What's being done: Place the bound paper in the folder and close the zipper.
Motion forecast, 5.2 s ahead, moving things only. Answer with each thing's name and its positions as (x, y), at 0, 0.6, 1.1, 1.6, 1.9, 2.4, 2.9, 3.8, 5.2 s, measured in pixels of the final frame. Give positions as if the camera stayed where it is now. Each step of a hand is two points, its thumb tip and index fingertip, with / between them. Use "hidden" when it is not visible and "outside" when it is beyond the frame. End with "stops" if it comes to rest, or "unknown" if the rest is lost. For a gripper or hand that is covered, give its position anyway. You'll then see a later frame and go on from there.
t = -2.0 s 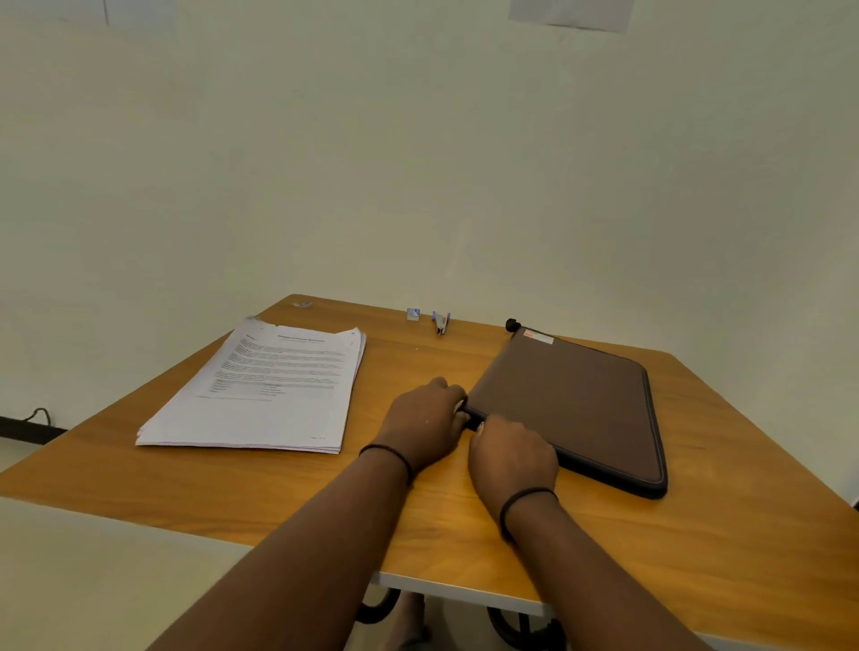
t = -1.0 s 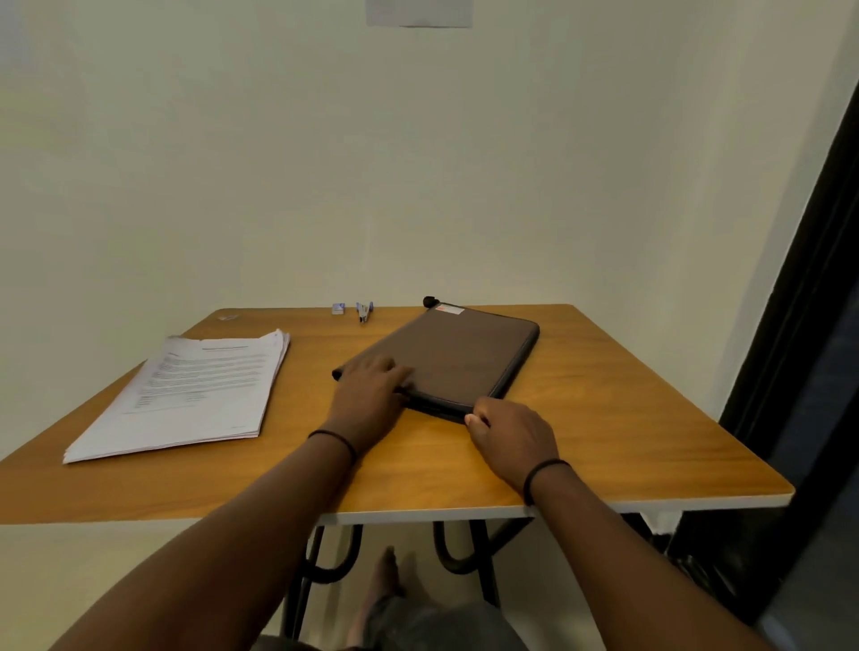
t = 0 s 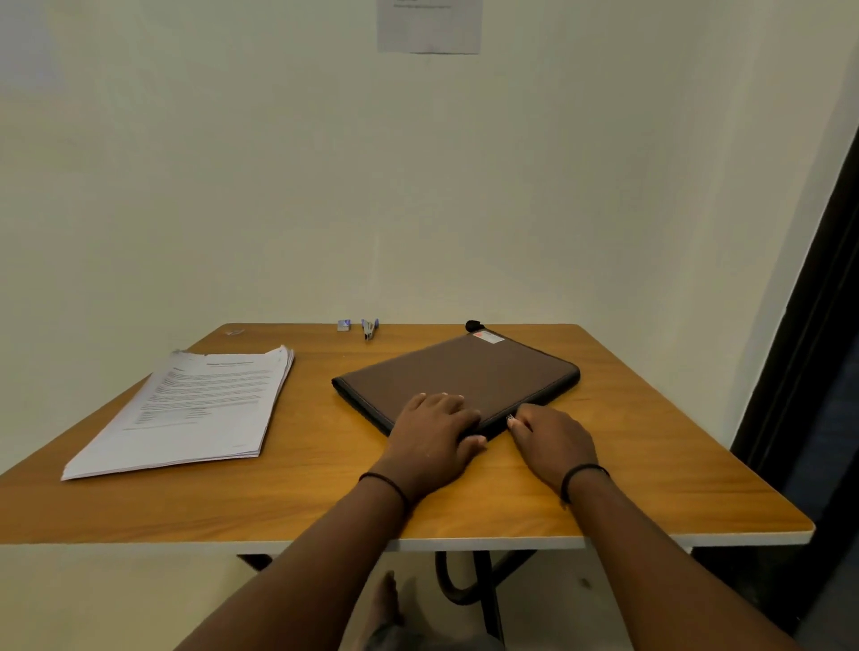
brown and black zippered folder: (459, 377) (507, 397) (497, 388) (497, 388) (493, 388) (475, 382) (468, 378) (475, 381) (508, 372)
left hand: (487, 436)/(483, 402) (463, 426)/(470, 396) (438, 408)/(452, 389) (533, 446)/(539, 407) (522, 429)/(535, 409) (542, 431)/(535, 412) (565, 424)/(556, 409) (568, 415)/(554, 409) (420, 407)/(420, 383)
right hand: (513, 413)/(523, 437) (473, 437)/(483, 456) (597, 446)/(608, 469) (547, 454)/(566, 478) (587, 450)/(613, 473) (589, 422)/(594, 439) (587, 397)/(592, 411) (603, 366)/(599, 382) (602, 370)/(594, 380)

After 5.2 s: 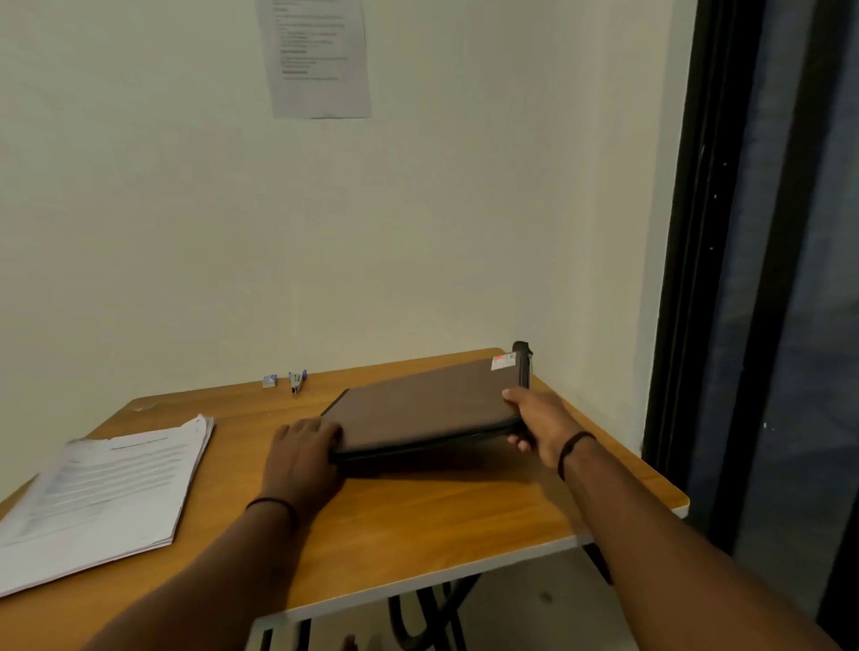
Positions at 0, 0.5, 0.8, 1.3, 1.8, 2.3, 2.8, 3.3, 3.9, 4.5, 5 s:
brown and black zippered folder: (427, 407) (483, 325) (429, 371) (382, 391) (376, 424) (383, 428) (369, 430) (362, 427) (379, 433) (441, 436) (435, 419)
left hand: (348, 456)/(345, 431) (417, 380)/(403, 375) (446, 368)/(443, 351) (379, 307)/(388, 334) (247, 327)/(267, 344) (264, 317)/(285, 333) (278, 404)/(305, 405) (291, 423)/(314, 429) (321, 421)/(338, 418) (395, 440)/(399, 431) (408, 483)/(394, 428)
right hand: (506, 392)/(503, 402) (434, 330)/(450, 333) (467, 317)/(458, 329) (408, 304)/(408, 316) (502, 379)/(493, 372) (500, 413)/(508, 419) (372, 424)/(378, 428) (324, 432)/(325, 426) (509, 440)/(522, 428) (531, 396)/(526, 451) (495, 421)/(491, 406)

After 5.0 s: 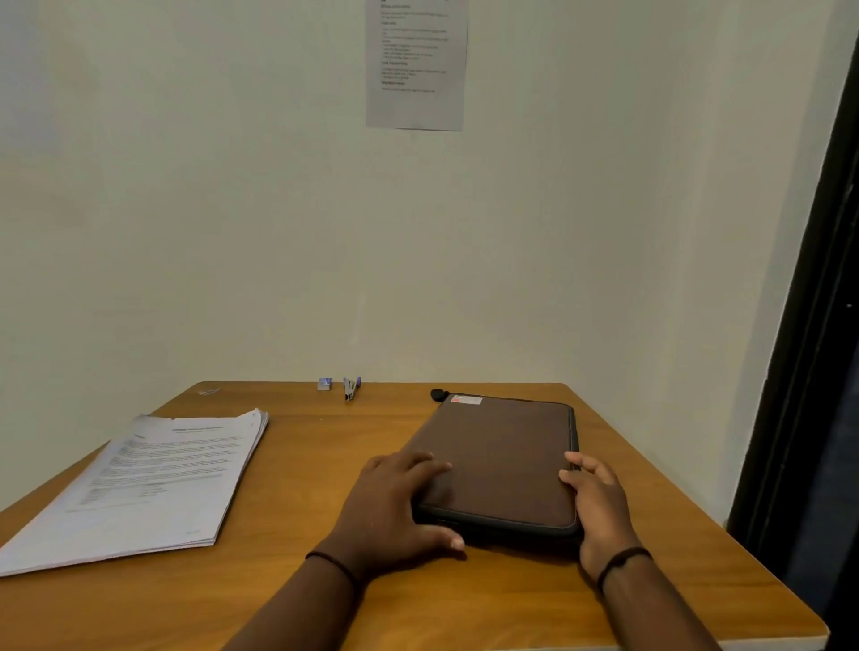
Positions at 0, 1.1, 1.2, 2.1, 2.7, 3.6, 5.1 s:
brown and black zippered folder: (499, 460) (408, 402) (390, 388) (387, 380) (442, 466) (472, 434) (414, 475)
stapled financial statement papers: (145, 479) (145, 479) (145, 479) (145, 479) (145, 479) (145, 479) (183, 481)
left hand: (464, 531)/(453, 462) (350, 427)/(360, 423) (362, 431)/(368, 426) (338, 414)/(349, 423) (395, 451)/(367, 464) (426, 425)/(437, 463) (112, 482)/(105, 486)
right hand: (567, 474)/(563, 456) (345, 353)/(368, 337) (327, 331)/(350, 315) (455, 348)/(481, 377) (521, 452)/(532, 473) (459, 398)/(474, 373) (269, 527)/(304, 522)

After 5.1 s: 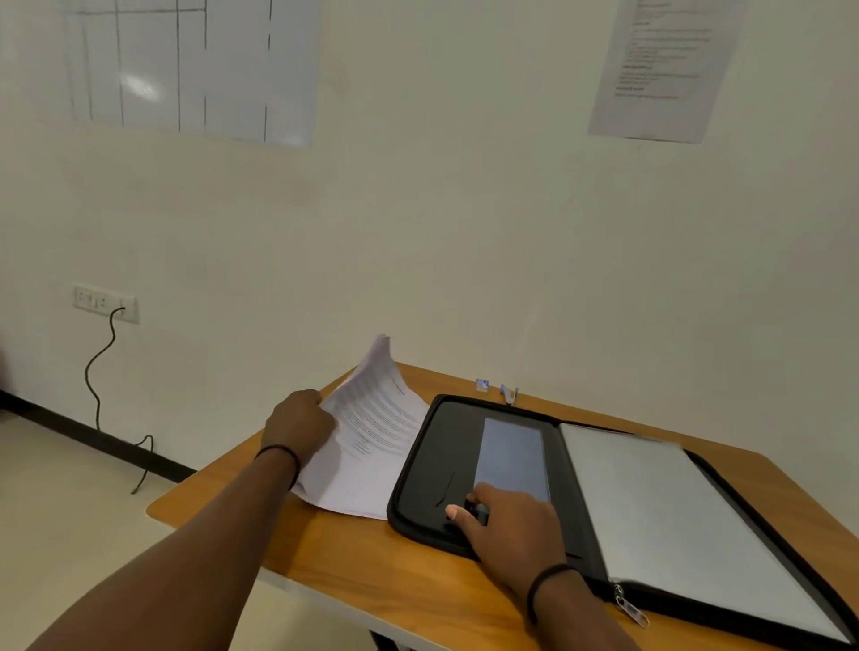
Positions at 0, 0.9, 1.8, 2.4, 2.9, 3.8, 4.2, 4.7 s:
brown and black zippered folder: (584, 499) (628, 516) (598, 529) outside outside (530, 638) stops
stapled financial statement papers: (365, 436) (516, 404) (500, 503) (466, 641) (445, 649) (484, 612) (510, 542) (606, 462)
left hand: (324, 423)/(320, 424) (476, 401)/(473, 402) (431, 454)/(410, 466) (355, 589)/(323, 619) (327, 587)/(311, 586) (417, 542)/(384, 520) (460, 516)/(421, 490) (535, 414)/(552, 436)
right hand: (446, 502)/(469, 507) (569, 429)/(576, 416) (573, 496)/(592, 500) (573, 631)/outside outside (596, 592)/(610, 599) (597, 548)/(590, 524) (683, 518)/(667, 502)

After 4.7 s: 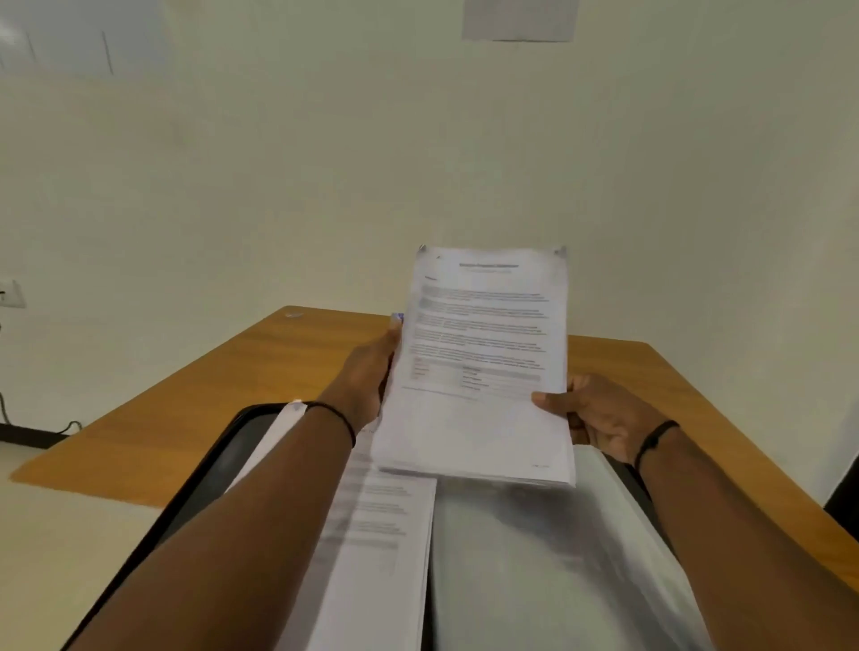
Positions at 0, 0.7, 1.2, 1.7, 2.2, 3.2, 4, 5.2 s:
stapled financial statement papers: (483, 365) (523, 305) (506, 307) (505, 348) (515, 351) (505, 395) (507, 420) (518, 438)
left hand: (403, 329)/(422, 347) (495, 413)/(496, 417) (497, 394)/(495, 401) (510, 393)/(501, 382) (460, 364)/(439, 376) (497, 410)/(485, 414) (505, 404)/(503, 410) (507, 398)/(502, 403)
right hand: (530, 398)/(524, 388) (533, 345)/(534, 339) (531, 343)/(531, 334) (537, 371)/(533, 365) (550, 385)/(535, 374) (548, 398)/(535, 391) (541, 383)/(546, 393) (548, 385)/(544, 396)

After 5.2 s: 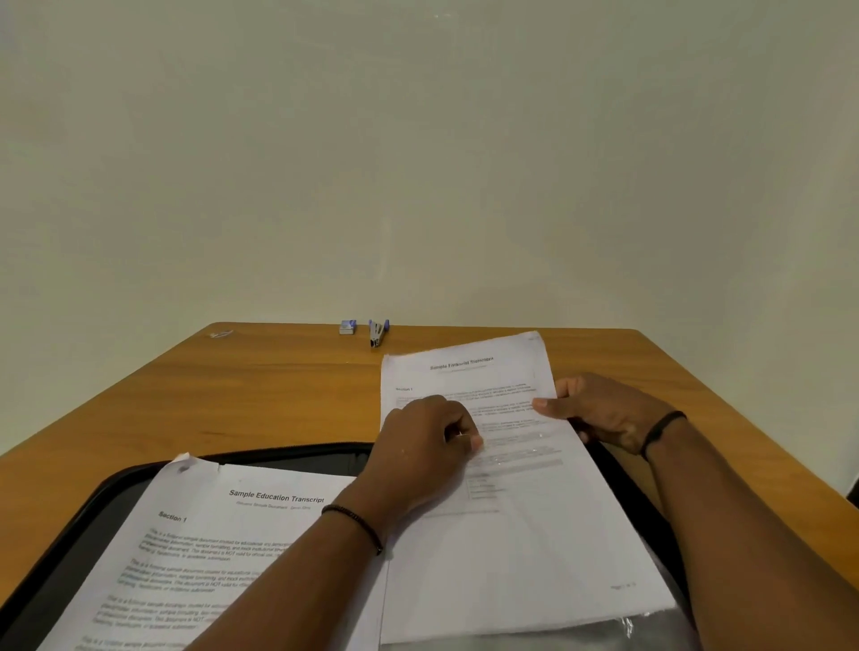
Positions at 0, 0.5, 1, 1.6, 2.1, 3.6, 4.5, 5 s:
brown and black zippered folder: (383, 570) (383, 570) (383, 570) (383, 570) (383, 570) outside outside outside
stapled financial statement papers: (499, 477) (501, 498) (499, 531) (506, 568) (509, 577) outside outside outside
stapled education transcript papers: (215, 577) (215, 577) (215, 577) (215, 577) (215, 577) outside hidden (324, 433)
left hand: (480, 431)/(474, 438) (482, 429)/(474, 433) (477, 442)/(465, 448) (474, 415)/(466, 424) (467, 417)/(465, 426) (139, 548)/(90, 588) unknown
right hand: (531, 404)/(527, 418) (521, 382)/(523, 398) (521, 407)/(510, 383) (512, 393)/(515, 402) (519, 383)/(521, 408) (212, 474)/(255, 473) (49, 252)/(99, 225) (416, 422)/(420, 379)

